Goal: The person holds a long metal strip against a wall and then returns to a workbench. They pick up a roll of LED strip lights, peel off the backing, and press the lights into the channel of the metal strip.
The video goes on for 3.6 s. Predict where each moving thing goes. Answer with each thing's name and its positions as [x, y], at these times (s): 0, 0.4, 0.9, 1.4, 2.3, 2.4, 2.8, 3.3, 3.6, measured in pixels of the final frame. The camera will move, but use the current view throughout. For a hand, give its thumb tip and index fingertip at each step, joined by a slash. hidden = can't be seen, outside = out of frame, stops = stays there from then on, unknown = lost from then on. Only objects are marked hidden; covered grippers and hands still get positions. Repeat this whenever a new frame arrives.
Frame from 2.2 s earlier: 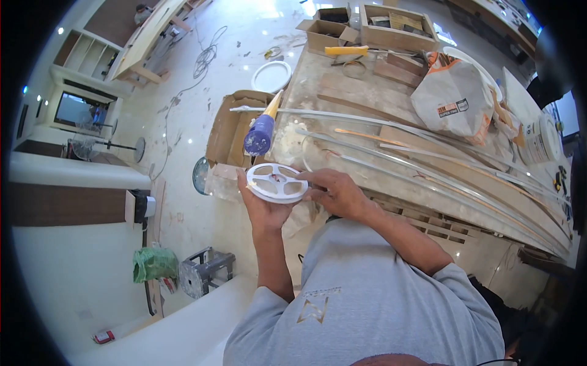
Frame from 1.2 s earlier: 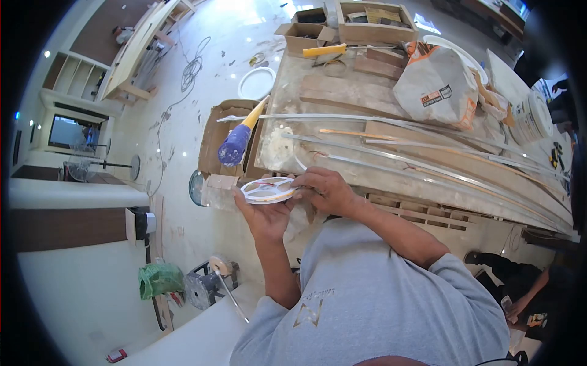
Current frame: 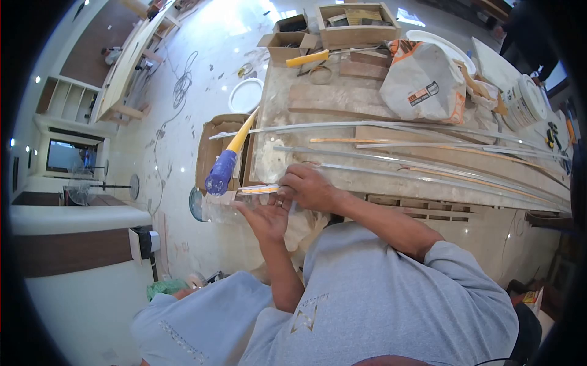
white LED strip reel: [260, 190] [255, 188] [252, 183] [217, 174] [211, 153] [210, 152] [211, 153] [217, 141] [219, 140]
unrolled length of orange LED strip: [399, 161] [399, 161] [399, 161] [386, 158] [408, 164] [409, 164] stops
left hand: [235, 199]/[264, 183] [233, 190]/[255, 177] [236, 187]/[249, 173] [207, 184]/[225, 158] [195, 155]/[213, 142] [194, 154]/[211, 140] [193, 156]/[207, 142] [214, 146]/[216, 141] [219, 141]/[225, 144]
right hand: [285, 191]/[285, 185] [281, 193]/[276, 183] [281, 190]/[277, 181] [370, 170]/[371, 160] [420, 173]/[415, 162] stops

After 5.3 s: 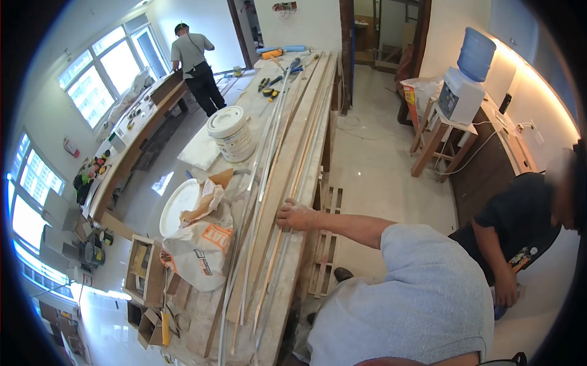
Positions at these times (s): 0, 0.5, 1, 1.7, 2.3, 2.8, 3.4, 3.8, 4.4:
unrolled length of orange LED strip: hidden hidden [290, 215] [281, 246] [281, 247] stops

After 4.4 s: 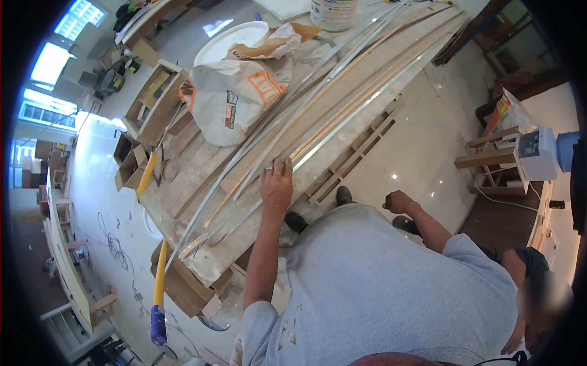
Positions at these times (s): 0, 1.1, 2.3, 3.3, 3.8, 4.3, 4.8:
left hand: [285, 171]/[288, 157] [266, 192]/[264, 181] [256, 199]/[258, 188] [256, 198]/[257, 191] [257, 197]/[257, 190] stops
right hand: [384, 205]/[388, 203] [305, 162]/[303, 158] [298, 166]/[295, 162] [297, 166]/[296, 162] [301, 170]/[290, 164] stops

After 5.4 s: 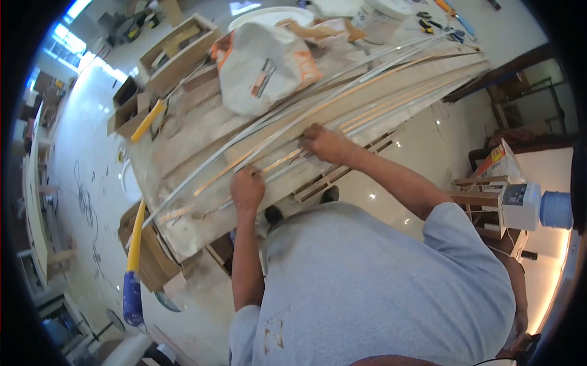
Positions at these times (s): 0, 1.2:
unrolled length of orange LED strip: [310, 146] [333, 136]
left hand: [260, 171]/[256, 171] [274, 172]/[271, 162]
right hand: [313, 146]/[309, 144] [360, 275]/[363, 278]

